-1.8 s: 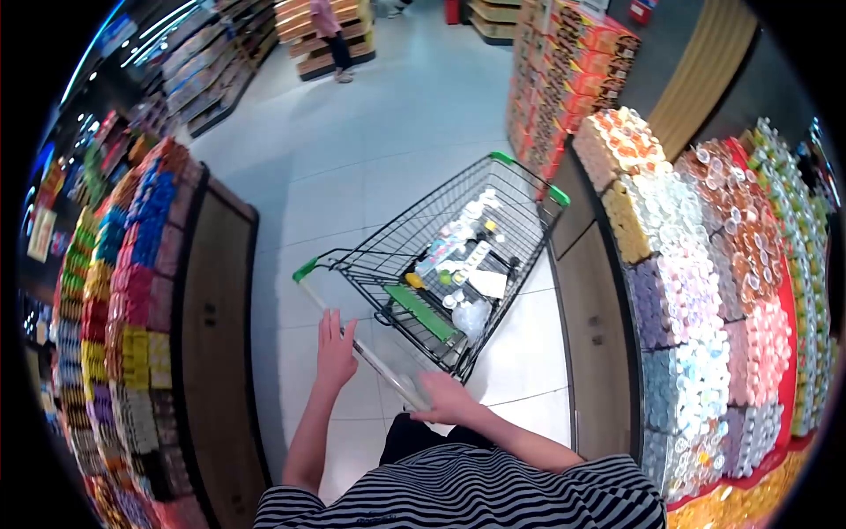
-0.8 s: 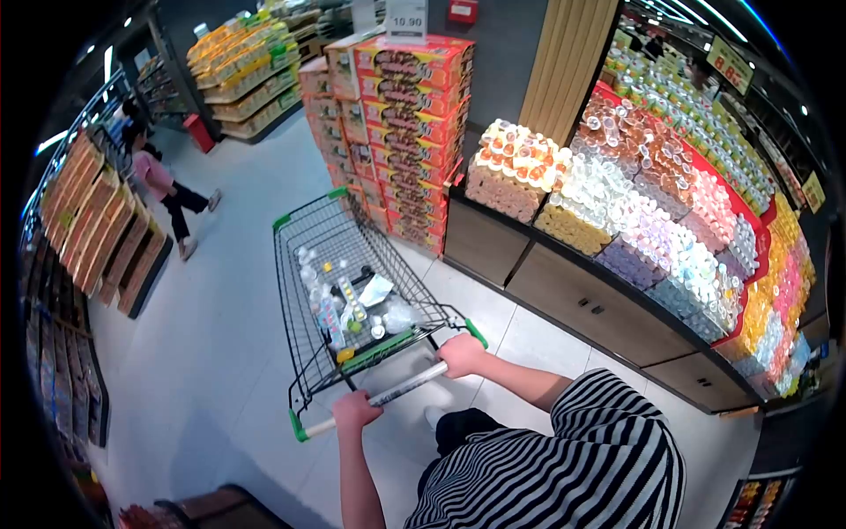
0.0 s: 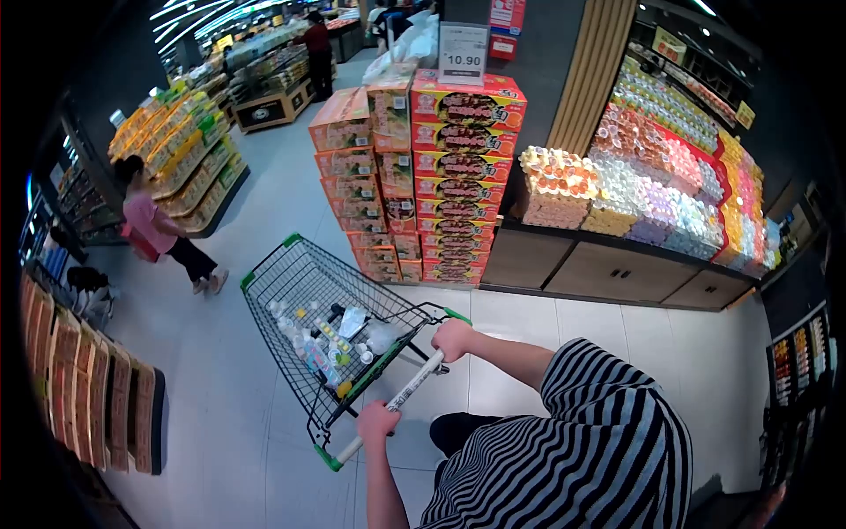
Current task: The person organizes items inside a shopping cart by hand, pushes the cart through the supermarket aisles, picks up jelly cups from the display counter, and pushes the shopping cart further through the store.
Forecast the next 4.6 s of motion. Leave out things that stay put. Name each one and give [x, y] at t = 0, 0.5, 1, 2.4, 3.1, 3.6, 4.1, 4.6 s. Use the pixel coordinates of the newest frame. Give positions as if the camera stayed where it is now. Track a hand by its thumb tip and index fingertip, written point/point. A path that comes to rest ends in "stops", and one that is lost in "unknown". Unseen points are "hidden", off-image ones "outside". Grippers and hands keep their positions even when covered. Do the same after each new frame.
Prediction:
black wire shopping cart with green trim: [338, 331] [270, 296] [251, 315] [472, 392] [618, 340] [690, 331] [718, 313] [732, 299]
left hand: [397, 414]/[388, 413] [315, 379]/[308, 389] [287, 402]/[293, 391] [377, 481]/[374, 471] [547, 410]/[549, 406] [637, 360]/[635, 356] [687, 325]/[686, 324] [708, 307]/[709, 307]
right hand: [447, 357]/[448, 350] [357, 329]/[355, 325] [340, 365]/[334, 363] [458, 512]/[466, 505] [594, 459]/[593, 454] [664, 412]/[660, 415] [701, 374]/[698, 377] [723, 353]/[721, 357]

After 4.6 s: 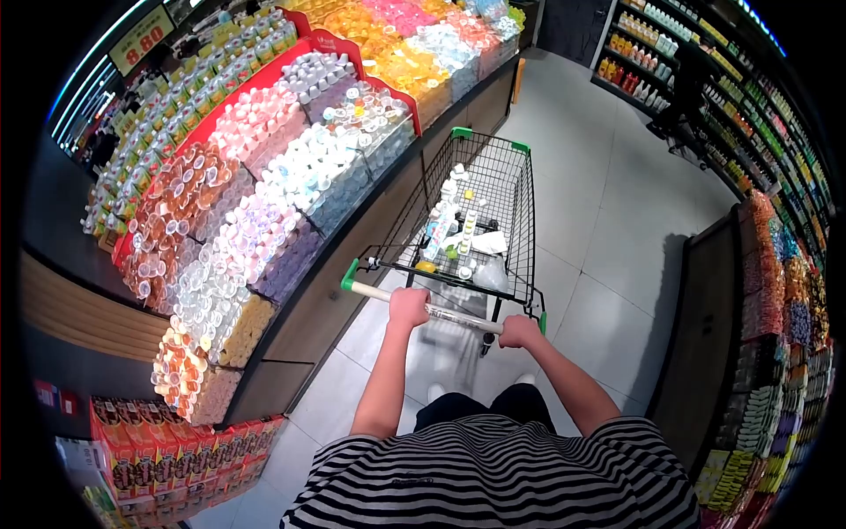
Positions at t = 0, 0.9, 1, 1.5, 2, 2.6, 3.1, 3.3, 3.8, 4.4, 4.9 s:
black wire shopping cart with green trim: [460, 231] [477, 218] [477, 214] [470, 209] [460, 224] [470, 216] [467, 227] [466, 224] [463, 232] [467, 209] [474, 203]
left hand: [422, 310]/[425, 305] [537, 243]/[533, 235] [554, 234]/[544, 224] [560, 185]/[547, 176] [555, 186]/[540, 183] [537, 144]/[519, 142] [517, 142]/[513, 153] [520, 141]/[519, 155] [514, 152]/[522, 163] [523, 128]/[519, 139] [520, 119]/[519, 131]
right hand: [507, 345]/[510, 342] [595, 212]/[589, 210] [622, 149]/[617, 143] [705, 37]/[712, 31] [679, 19]/[684, 17] outside [531, 65]/[530, 67] [520, 68]/[524, 70] [452, 13]/[450, 22] [418, 2]/[418, 0] outside

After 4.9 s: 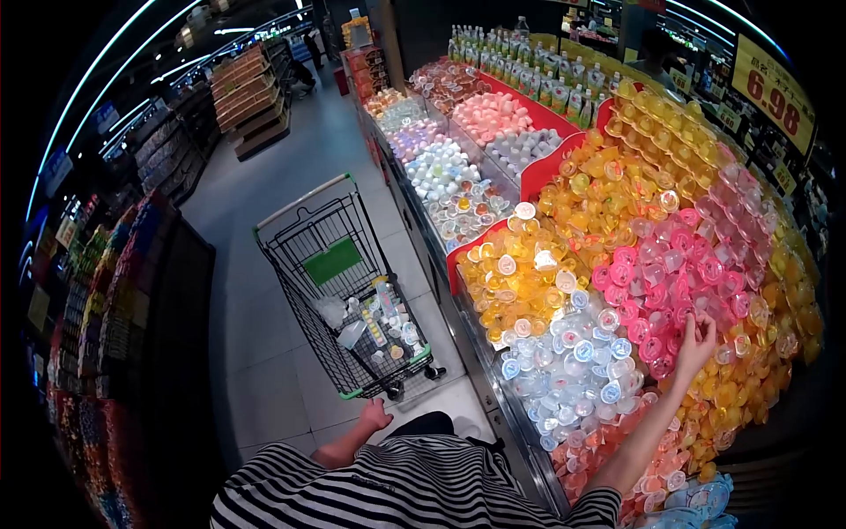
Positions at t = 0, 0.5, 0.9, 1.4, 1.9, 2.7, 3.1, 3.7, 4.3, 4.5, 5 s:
black wire shopping cart with green trim: [349, 294] [353, 294] [353, 294] [353, 294] [353, 294] [352, 286] [349, 282] [352, 278] [346, 266] stops
pink jelly cup: [698, 328] [627, 369] [483, 405] [662, 346] [689, 313] hidden hidden hidden hidden hidden hidden
left hand: [392, 416]/[381, 402] [420, 413]/[413, 415] [475, 392]/[480, 403] [461, 418]/[460, 411] [394, 411]/[391, 407] [373, 392]/[368, 382] [371, 376]/[365, 378] [372, 356]/[365, 348] [335, 432]/[333, 438] [335, 433]/[337, 438] [336, 355]/[336, 356]
right hand: [693, 316]/[697, 318] [641, 373]/[643, 363] [488, 408]/[494, 396] [650, 346]/[666, 339] [678, 313]/[693, 302] [477, 377]/[480, 376] [412, 389]/[417, 385] [377, 394]/[384, 392] [384, 390]/[388, 387] [449, 430]/[447, 430] [439, 427]/[438, 432]

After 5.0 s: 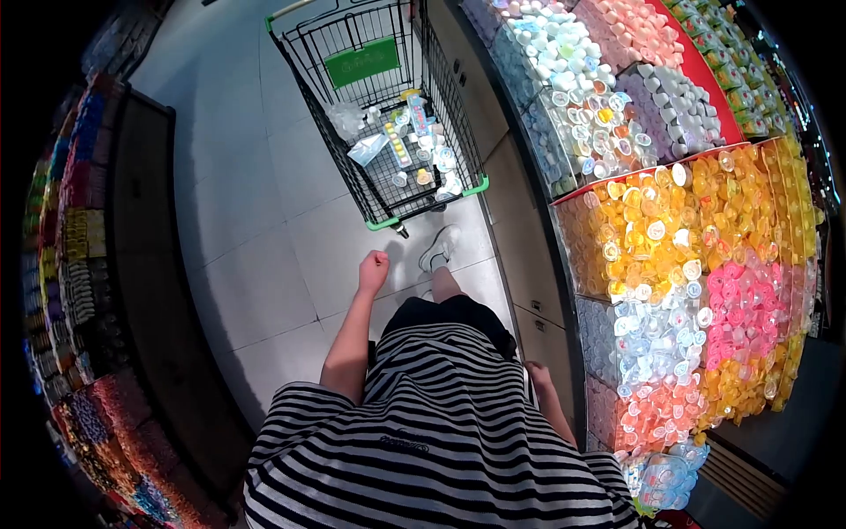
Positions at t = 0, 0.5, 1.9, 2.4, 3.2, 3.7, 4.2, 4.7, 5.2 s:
black wire shopping cart with green trim: [383, 116] [385, 107] [392, 114] [397, 121] [391, 91] [391, 81] [394, 78] [386, 79] [394, 75]
left hand: [386, 260]/[382, 259] [359, 203]/[354, 213] [351, 193]/[353, 199] [350, 193]/[351, 200] [349, 183]/[351, 195] [351, 177]/[351, 188] [350, 173]/[351, 184] [346, 169]/[347, 181] [346, 173]/[344, 178]
right hand: [526, 362]/[521, 365] [469, 172]/[487, 161] [464, 167]/[469, 175] [466, 175]/[470, 184] [465, 173]/[473, 177] [467, 163]/[472, 167] [466, 162]/[474, 166] [464, 164]/[472, 167] [459, 166]/[482, 163]

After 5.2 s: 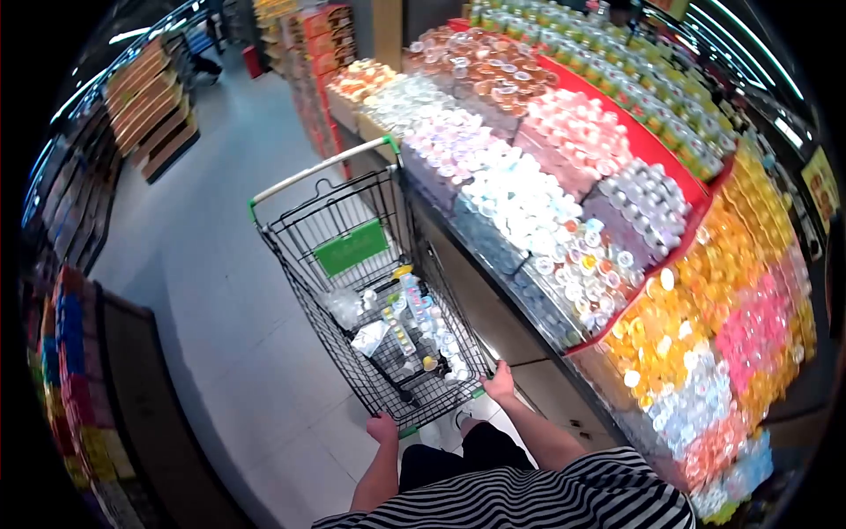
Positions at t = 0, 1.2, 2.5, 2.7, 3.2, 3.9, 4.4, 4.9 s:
black wire shopping cart with green trim: [377, 294] [372, 296] [396, 298] [397, 295] [410, 297] [428, 292] [435, 293] [440, 296]
left hand: [379, 412]/[378, 415] [407, 428]/[393, 413] [462, 417]/[448, 391] [468, 412]/[450, 384] [486, 413]/[468, 388] [519, 412]/[502, 411] [524, 408]/[508, 406] [537, 400]/[523, 390]
right hand: [481, 376]/[498, 362] [549, 466]/[549, 463] [636, 421]/[631, 425] [673, 413]/[668, 417] [724, 392]/[726, 389] [784, 438]/[792, 403] unknown

